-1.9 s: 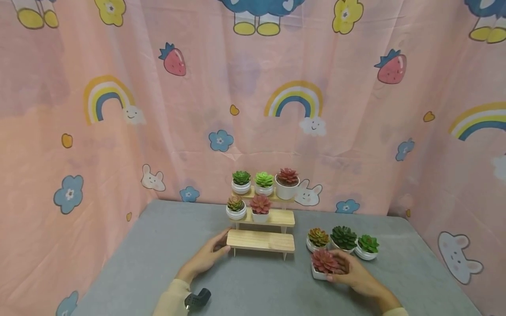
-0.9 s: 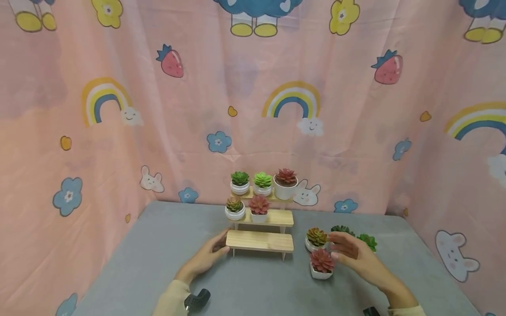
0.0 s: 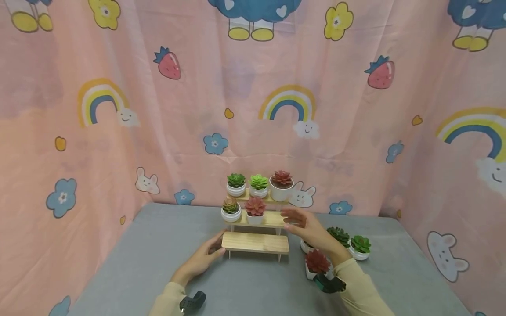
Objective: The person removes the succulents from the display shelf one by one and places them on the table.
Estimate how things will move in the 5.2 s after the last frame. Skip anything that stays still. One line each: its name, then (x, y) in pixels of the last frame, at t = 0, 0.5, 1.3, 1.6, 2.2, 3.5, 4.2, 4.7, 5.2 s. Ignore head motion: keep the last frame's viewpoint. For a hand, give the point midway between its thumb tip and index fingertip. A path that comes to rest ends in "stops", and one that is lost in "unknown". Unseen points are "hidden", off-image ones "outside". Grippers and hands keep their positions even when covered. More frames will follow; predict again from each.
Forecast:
pink-red succulent in square white pot: (255, 210) (255, 210) (255, 210) (255, 210) (256, 209) (268, 217) (299, 228) (322, 236) (338, 246)
right hand: (289, 216) (282, 215) (271, 207) (268, 206) (265, 209) (277, 215) (307, 225) (332, 232) (347, 242)

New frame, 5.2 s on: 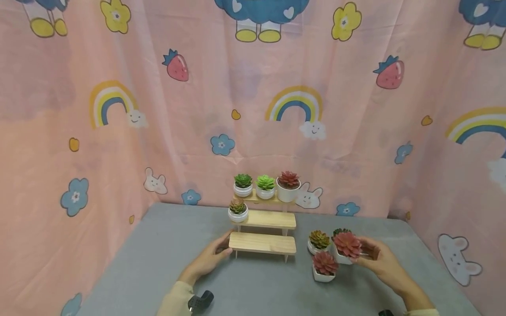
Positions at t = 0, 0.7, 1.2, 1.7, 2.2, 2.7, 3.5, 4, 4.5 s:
pink-red succulent in square white pot: (347, 248) (355, 260) (353, 266) stops
right hand: (356, 244) (365, 258) (362, 264) (363, 265) (361, 268) (365, 261) (339, 229) (300, 218) (274, 216)

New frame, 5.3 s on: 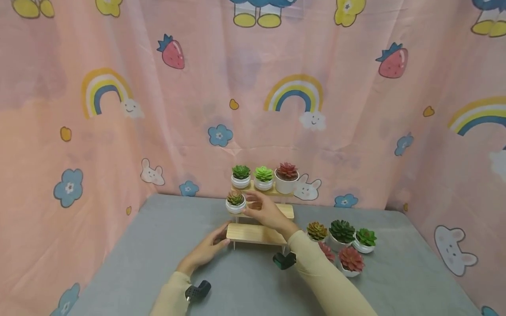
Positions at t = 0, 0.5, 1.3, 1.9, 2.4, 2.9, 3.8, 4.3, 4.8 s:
brown-green succulent in round white pot: (236, 202) (235, 202) (236, 202) (245, 209) (259, 217) (285, 228) (328, 237) (357, 242) (378, 248)
right hand: (251, 200) (244, 199) (242, 199) (251, 205) (265, 214) (291, 225) (336, 231) (364, 237) (384, 245)

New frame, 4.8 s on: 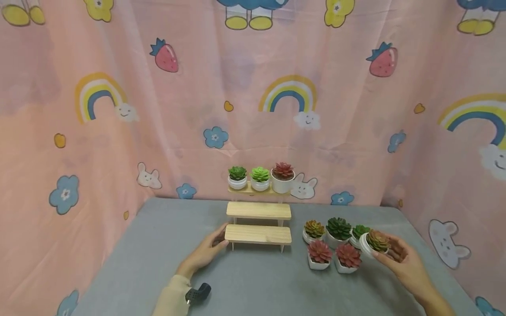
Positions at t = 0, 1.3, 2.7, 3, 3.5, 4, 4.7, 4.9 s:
brown-green succulent in round white pot: (375, 244) (371, 261) stops
right hand: (381, 240) (376, 255) (340, 204) (328, 199) (316, 194) (309, 185) (297, 176) (293, 174)

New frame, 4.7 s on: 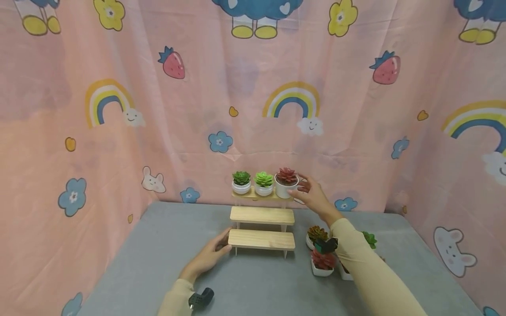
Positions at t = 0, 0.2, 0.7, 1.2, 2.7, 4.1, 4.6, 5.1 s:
dark red succulent in large round white pot: (286, 183) (286, 183) (287, 182) (289, 181) (298, 200) (318, 244) (324, 261) (330, 279)
right hand: (301, 181) (296, 179) (291, 178) (294, 177) (305, 198) (325, 237) (331, 252) (339, 271)

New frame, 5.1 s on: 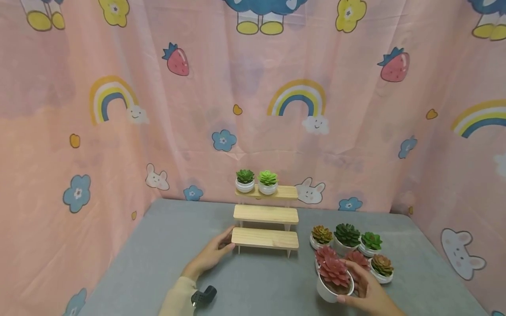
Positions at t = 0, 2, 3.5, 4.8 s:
dark red succulent in large round white pot: (334, 280) (333, 294) stops
right hand: (343, 272) (351, 269) (306, 204) (274, 178)

